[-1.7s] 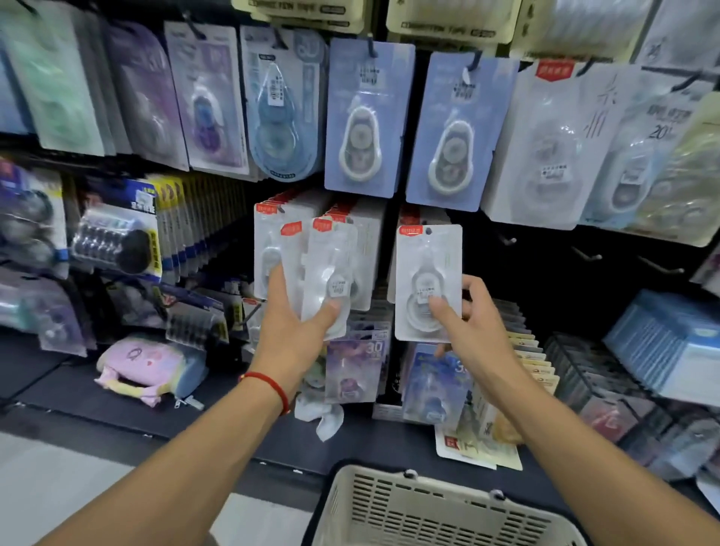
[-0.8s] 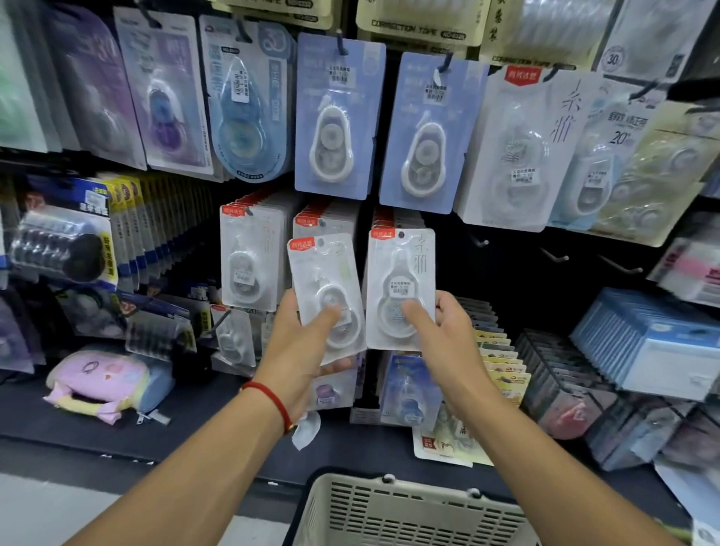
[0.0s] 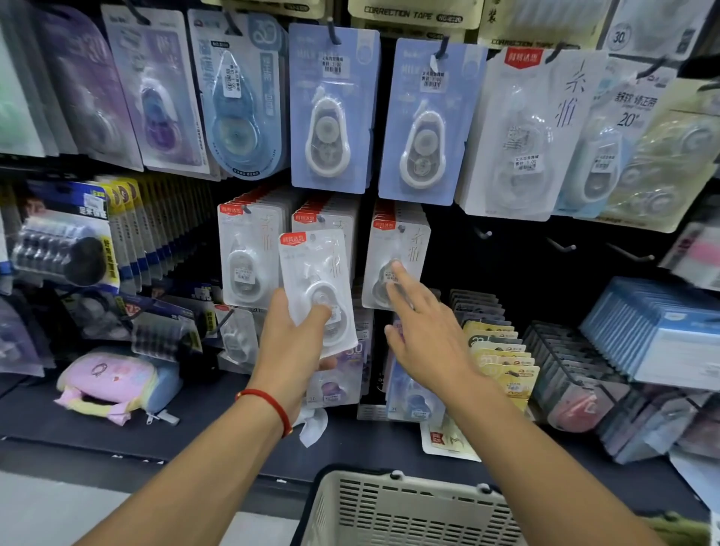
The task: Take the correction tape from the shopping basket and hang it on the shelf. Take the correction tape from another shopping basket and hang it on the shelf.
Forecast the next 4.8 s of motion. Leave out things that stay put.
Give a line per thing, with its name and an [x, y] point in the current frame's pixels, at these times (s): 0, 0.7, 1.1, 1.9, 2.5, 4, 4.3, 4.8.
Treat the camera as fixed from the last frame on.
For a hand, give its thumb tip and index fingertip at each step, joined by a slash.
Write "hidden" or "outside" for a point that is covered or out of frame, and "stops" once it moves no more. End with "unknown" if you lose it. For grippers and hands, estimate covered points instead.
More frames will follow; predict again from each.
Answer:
white correction tape pack with red label: [318, 292] [395, 279] [394, 279] [389, 287] stops
white shopping basket: [411, 516] [411, 516] [411, 516] [411, 516] outside outside stops
green shopping basket: [678, 531] [678, 531] [678, 531] [678, 531] [678, 531] outside outside outside
left hand: [325, 297]/[318, 280] [374, 326]/[365, 278] [357, 321]/[356, 283] [381, 481]/[397, 436] outside outside outside outside/[440, 521]
right hand: [386, 323]/[388, 279] [410, 277]/[406, 284] [406, 291]/[424, 274] [503, 486]/[480, 448] outside/[565, 537] outside outside outside

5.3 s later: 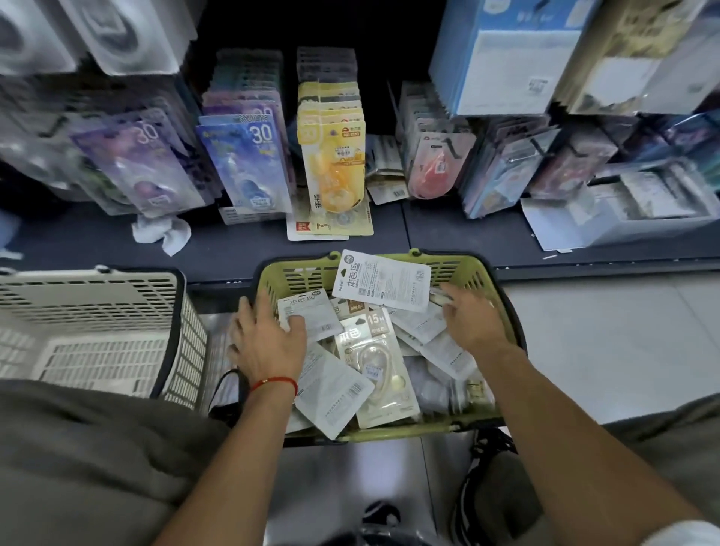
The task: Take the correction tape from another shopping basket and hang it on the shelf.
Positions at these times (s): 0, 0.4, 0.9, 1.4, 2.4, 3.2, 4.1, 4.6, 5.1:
green shopping basket: [380, 347] [309, 265] stops
cream 15M correction tape pack: hidden [493, 278] [299, 292] [299, 300] [275, 286] outside outside outside [52, 2]
cream 15M correction tape pack: [382, 280] [382, 280] [378, 281] [395, 272] [321, 295] [87, 11] outside outside outside
cream 15M correction tape pack: [422, 323] [422, 323] [422, 323] [422, 323] [409, 267] outside outside outside outside
left hand: [294, 316]/[262, 288] [367, 309]/[369, 286] [290, 305]/[285, 285] [294, 306]/[283, 291] [324, 304]/[294, 288] [165, 70]/[86, 25] [80, 34]/outside [146, 55]/outside [84, 23]/outside
right hand: [447, 304]/[442, 288] [527, 290]/[515, 276] [382, 299]/[388, 266] [427, 269]/[418, 264] [440, 271]/[429, 268] [211, 36]/[246, 28] outside [181, 7]/[171, 27] outside

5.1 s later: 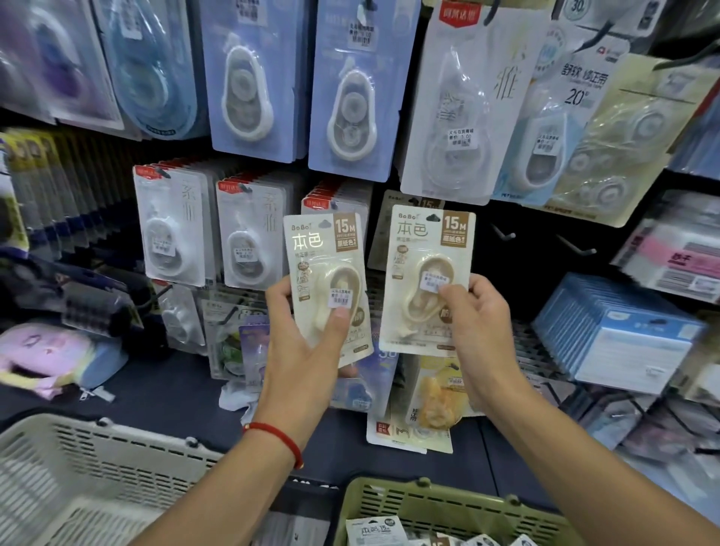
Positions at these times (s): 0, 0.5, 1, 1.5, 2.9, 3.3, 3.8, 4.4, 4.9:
cream 15M correction tape pack: [330, 287] [311, 271] [356, 280] [422, 280] [408, 253] stops
cream 15M correction tape pack: [426, 280] [420, 279] [413, 234] [413, 234] hidden hidden hidden hidden hidden
cream 15M correction tape pack: hidden hidden hidden hidden outside outside outside outside [407, 507]
left hand: [344, 302]/[313, 276] [330, 294]/[299, 266] [361, 304]/[338, 266] [395, 346]/[390, 286] outside/[395, 526] outside outside outside outside/[423, 533]
right hand: [440, 286]/[433, 279] [434, 272]/[431, 267] [415, 273]/[409, 274] [433, 282]/[433, 271] outside outside [528, 526]/[526, 510] outside/[504, 524] outside

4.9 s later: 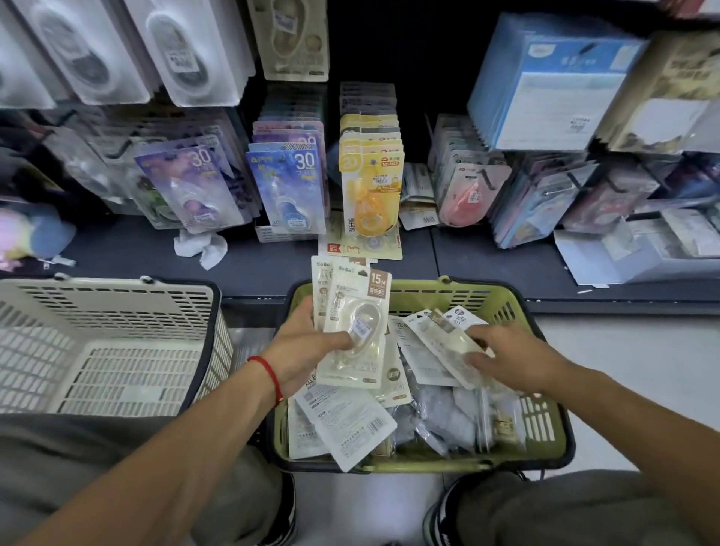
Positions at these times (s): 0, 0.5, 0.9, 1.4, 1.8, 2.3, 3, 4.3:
cream 15M correction tape pack: [356, 326] [324, 232] [198, 65] [116, 32] [137, 44] [199, 68] [280, 9] outside
cream 15M correction tape pack: [327, 287] [289, 196] [142, 30] outside [51, 6] [89, 30] [141, 60] [248, 16]
cream 15M correction tape pack: [448, 347] [381, 226] [266, 65] [246, 14] outside outside hidden hidden
left hand: [353, 349]/[348, 305] [345, 246]/[332, 211] [242, 108]/[193, 61] [161, 75]/[82, 15] [185, 85]/[107, 20] [206, 89]/[163, 60] [177, 95]/[153, 73] [246, 119]/[227, 62]
right hand: [465, 352]/[468, 352] [405, 216]/[388, 223] [299, 73]/[309, 57] outside outside [242, 76]/[240, 76] [287, 3]/[318, 45] [278, 11]/[282, 21]

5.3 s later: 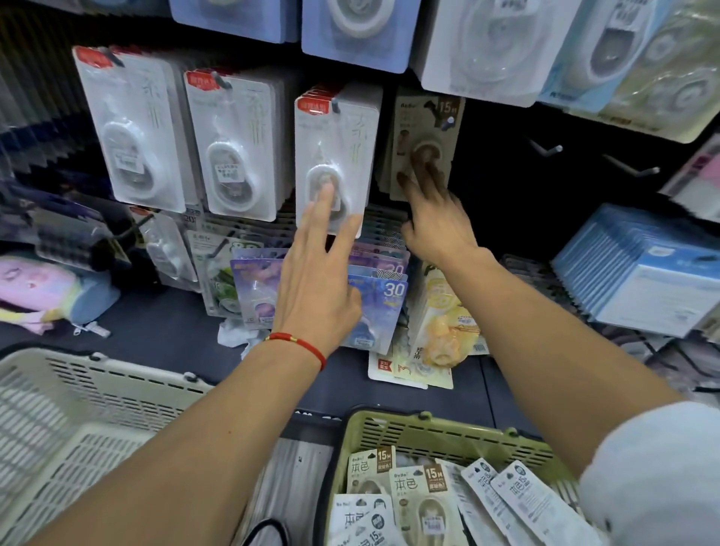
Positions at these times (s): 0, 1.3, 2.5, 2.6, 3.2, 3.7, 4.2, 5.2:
cream 15M correction tape pack: [425, 144] [445, 220] [445, 220] [445, 220] [445, 220] [445, 220] [445, 220] hidden
cream 15M correction tape pack: hidden [483, 485] [382, 415] [377, 412] [406, 332] [338, 222] [243, 180] [240, 167]
cream 15M correction tape pack: hidden hidden [432, 457] [425, 451] [446, 371] [387, 252] [319, 206] [312, 199]
cream 15M correction tape pack: hidden hidden [500, 519] [521, 505] [500, 365] [459, 253] [441, 213] [418, 153]
left hand: [335, 285]/[355, 216] [475, 490]/[475, 462] [408, 466]/[394, 427] [400, 463]/[392, 425] [431, 368]/[432, 345] [418, 280]/[364, 231] [338, 229]/[262, 174] [329, 231]/[261, 174]
right hand: [414, 225]/[405, 178] [525, 486]/[504, 487] [491, 517]/[488, 512] [534, 498]/[520, 495] [515, 370]/[501, 368] [463, 258]/[468, 252] [448, 226]/[465, 216] [416, 217]/[412, 174]

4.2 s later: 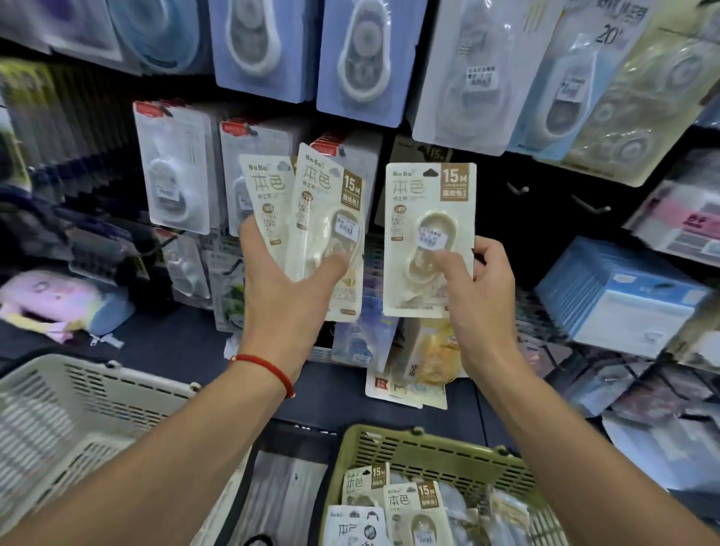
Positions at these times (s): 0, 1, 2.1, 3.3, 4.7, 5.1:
cream 15M correction tape pack: [268, 208] [263, 196] [332, 237] [416, 241] [417, 197] [423, 227]
cream 15M correction tape pack: [327, 231] [322, 225] [429, 231] [422, 154] hidden hidden
cream 15M correction tape pack: [429, 240] [413, 189] [418, 147] hidden hidden hidden
left hand: [343, 249]/[283, 205] [334, 251]/[282, 204] [351, 252]/[326, 220] [403, 283]/[380, 227] [341, 302]/[356, 247] [339, 488]/[365, 459]
right hand: [434, 250]/[450, 242] [410, 243]/[407, 207] [440, 220]/[440, 224] [429, 249]/[433, 245] [419, 259]/[410, 228] [424, 469]/[417, 448]

